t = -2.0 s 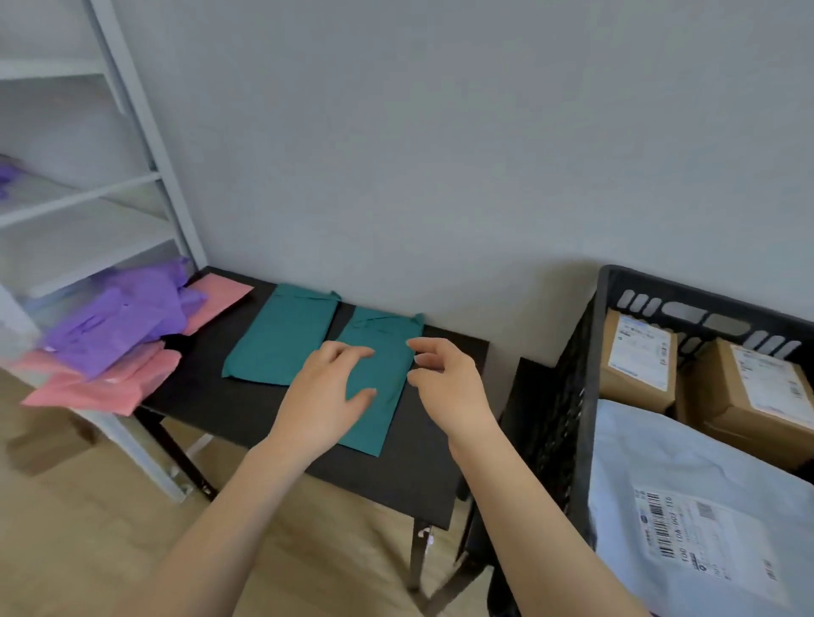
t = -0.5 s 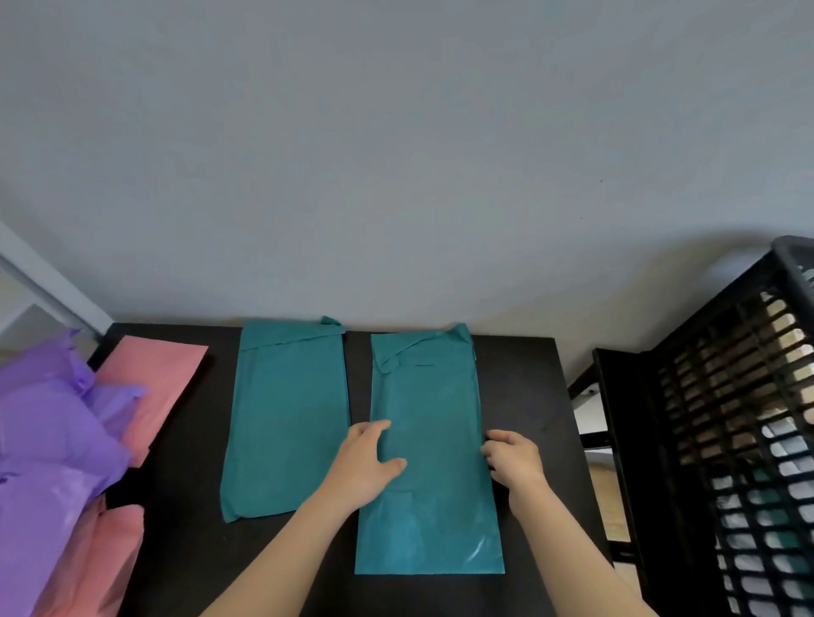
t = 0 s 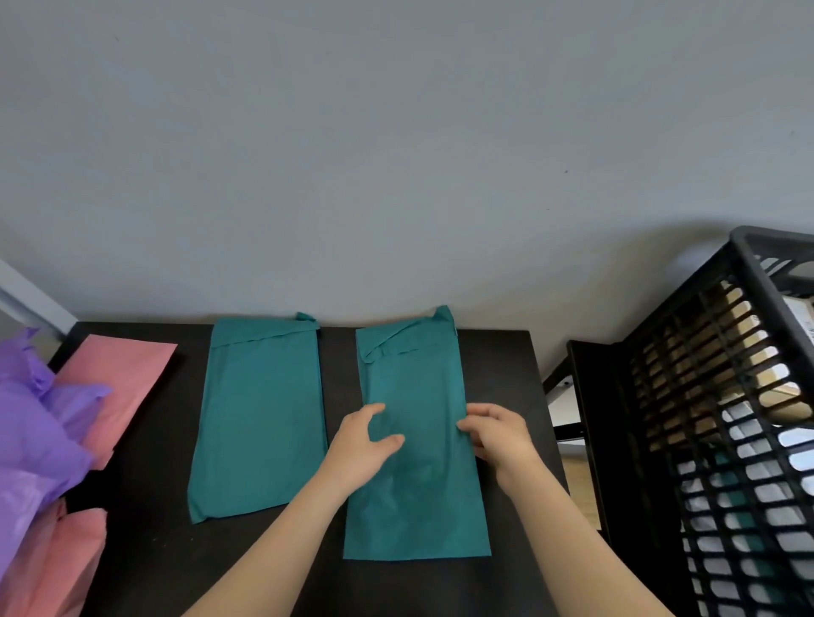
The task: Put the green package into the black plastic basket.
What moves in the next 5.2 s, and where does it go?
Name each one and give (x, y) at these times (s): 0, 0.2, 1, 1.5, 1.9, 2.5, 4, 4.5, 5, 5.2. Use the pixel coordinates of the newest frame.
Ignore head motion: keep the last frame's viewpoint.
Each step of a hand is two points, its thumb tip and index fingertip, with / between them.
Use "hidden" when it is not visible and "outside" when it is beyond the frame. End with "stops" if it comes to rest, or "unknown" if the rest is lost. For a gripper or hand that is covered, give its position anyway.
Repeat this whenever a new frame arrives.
green mailer package: (415, 439) (447, 432) (379, 450) (391, 447) (398, 434) (398, 432) (409, 420) (421, 415) (425, 372) (431, 370)
left hand: (402, 432)/(384, 398) (411, 414)/(397, 390) (324, 410)/(350, 425) (361, 447)/(364, 433) (366, 441)/(371, 429) (374, 450)/(377, 439) (369, 427)/(376, 421) (370, 403)/(380, 398) (363, 390)/(345, 373) (352, 385)/(332, 356)
right hand: (461, 428)/(458, 413) (470, 385)/(469, 372) (451, 454)/(441, 441) (442, 458)/(447, 441) (445, 458)/(453, 446) (446, 459)/(453, 451) (470, 410)/(469, 414) (483, 381)/(478, 388) (506, 357)/(498, 365) (514, 360)/(505, 365)

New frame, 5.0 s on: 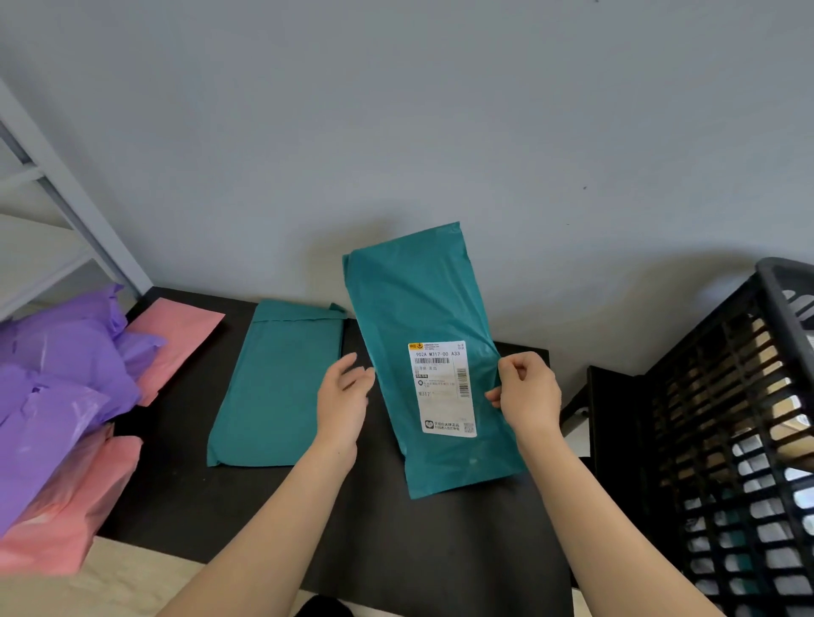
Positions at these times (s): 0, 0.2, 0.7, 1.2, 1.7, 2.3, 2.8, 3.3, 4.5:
green mailer package: (430, 363) (437, 361) (424, 354) (466, 324) outside outside outside outside outside
left hand: (370, 368)/(358, 353) (360, 360)/(347, 332) (363, 390)/(365, 336) (427, 321)/(467, 252) unknown
right hand: (508, 359)/(500, 365) (515, 362)/(506, 365) (514, 383)/(501, 390) (633, 344)/(607, 357) unknown

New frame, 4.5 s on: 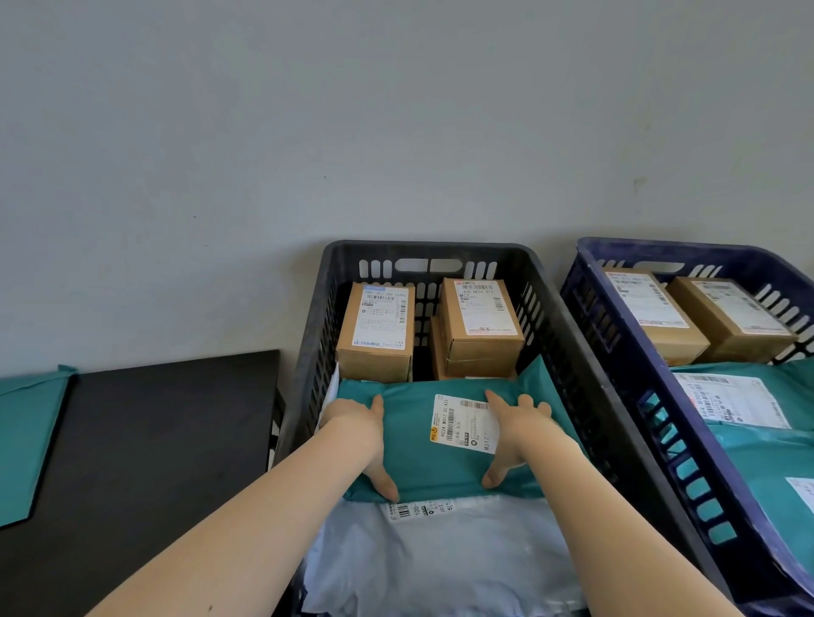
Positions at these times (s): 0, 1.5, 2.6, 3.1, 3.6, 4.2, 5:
green mailer package: (445, 436) (452, 416) (452, 416) (452, 416) (452, 416) hidden hidden
green mailer package: (23, 443) (23, 443) (23, 443) (23, 443) (23, 443) (23, 443) (33, 460)
left hand: (400, 498)/(384, 388) (401, 372)/(393, 321) (163, 386)/(165, 362) outside outside outside outside
right hand: (486, 485)/(487, 384) (443, 377)/(449, 345) (241, 358)/(231, 336) (11, 402)/(15, 384) outside (47, 468)/(58, 455) (21, 477)/(44, 467)

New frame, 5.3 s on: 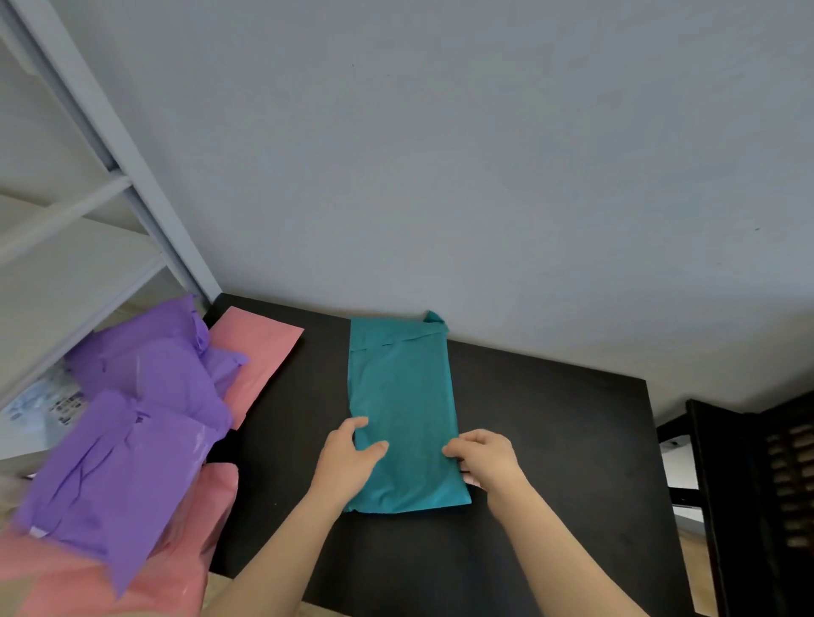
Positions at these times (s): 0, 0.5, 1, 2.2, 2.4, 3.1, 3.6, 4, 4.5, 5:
green mailer package: (404, 415) (460, 390) (429, 429) (460, 430) (464, 430) (470, 430) (471, 433) (502, 410) (643, 358) outside
left hand: (385, 439)/(367, 414) (405, 393)/(403, 390) (413, 447)/(410, 432) (405, 452)/(422, 438) (406, 455)/(425, 439) (409, 457)/(431, 440) (412, 453)/(432, 436) (442, 419)/(457, 416) (573, 420)/(583, 391) outside
right hand: (445, 454)/(450, 449) (503, 380)/(512, 378) (472, 447)/(467, 450) (517, 476)/(510, 465) (521, 474)/(515, 463) (528, 472)/(520, 459) (529, 473)/(521, 471) (566, 469)/(552, 468) (780, 492)/(751, 478) unknown

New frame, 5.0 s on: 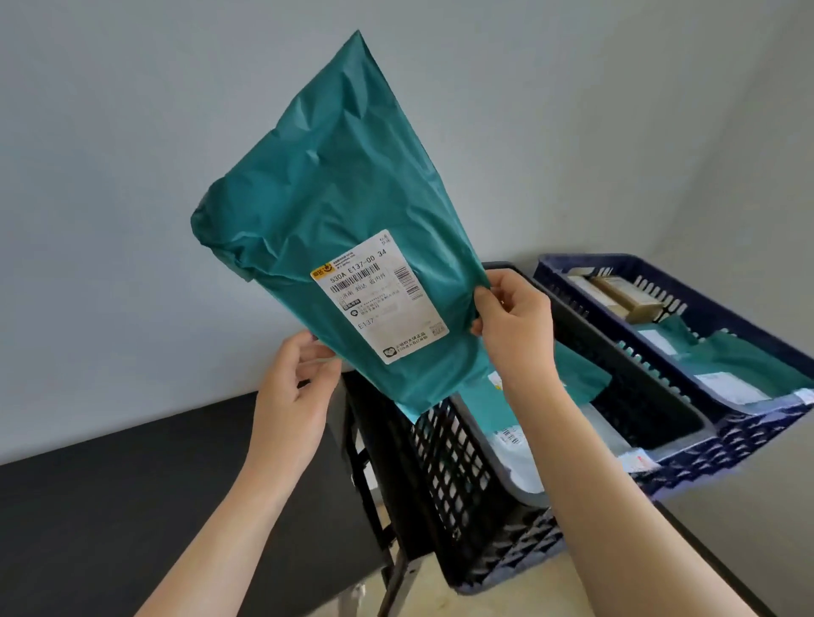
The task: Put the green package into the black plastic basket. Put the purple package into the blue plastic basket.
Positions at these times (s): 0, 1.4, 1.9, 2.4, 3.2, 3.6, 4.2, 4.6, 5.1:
green mailer package: (354, 248) (574, 417) (558, 440) (561, 447) (539, 453) (543, 452) (554, 441) stops
left hand: (339, 355)/(340, 330) (524, 401)/(511, 354) (522, 488)/(496, 398) (513, 474)/(488, 403) (463, 432)/(441, 387) (480, 435)/(456, 399) (515, 359)/(498, 328) (465, 389)/(457, 370) (294, 501)/(277, 473)
right hand: (483, 289)/(465, 284) (577, 357)/(549, 363) (589, 458)/(541, 386) (584, 458)/(541, 378) (572, 446)/(533, 381) (578, 458)/(534, 383) (546, 358)/(530, 337) (506, 369)/(482, 356) (367, 450)/(332, 446)

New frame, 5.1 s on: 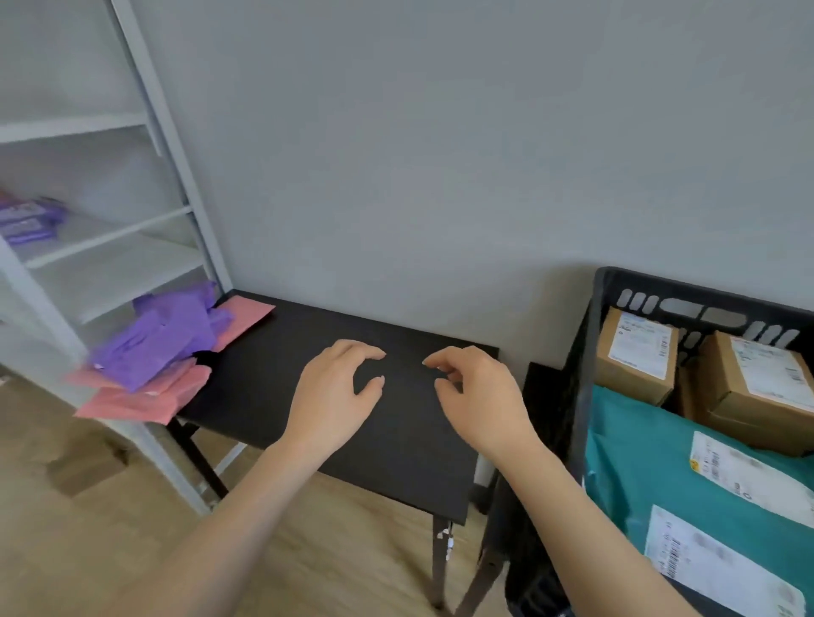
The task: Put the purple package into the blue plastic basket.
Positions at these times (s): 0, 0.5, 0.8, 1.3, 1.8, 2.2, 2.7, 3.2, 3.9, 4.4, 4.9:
purple mailer package: (140, 350) (140, 350) (140, 350) (157, 356) (178, 369) (197, 375) (236, 364) (234, 353) (231, 315) (230, 285) (244, 295)
pile of purple and pink packages: (182, 321) (182, 321) (182, 321) (176, 309) (167, 309) (174, 303) (205, 282) (168, 257) stops
left hand: (381, 373)/(382, 351) (195, 334)/(198, 317) (140, 339)/(134, 319) (137, 338)/(94, 333) (139, 333)/(111, 329) (176, 340)/(148, 328) (216, 342)/(201, 318) (200, 319)/(192, 314) (195, 288)/(194, 285) (192, 252)/(204, 254) (204, 263)/(202, 260)
right hand: (443, 373)/(422, 354) (244, 334)/(230, 323) (192, 331)/(190, 318) (154, 329)/(172, 299) (162, 334)/(169, 303) (183, 337)/(190, 307) (222, 333)/(236, 302) (240, 319)/(248, 323) (219, 291)/(213, 285) (206, 276)/(201, 273) (258, 256)/(275, 254)

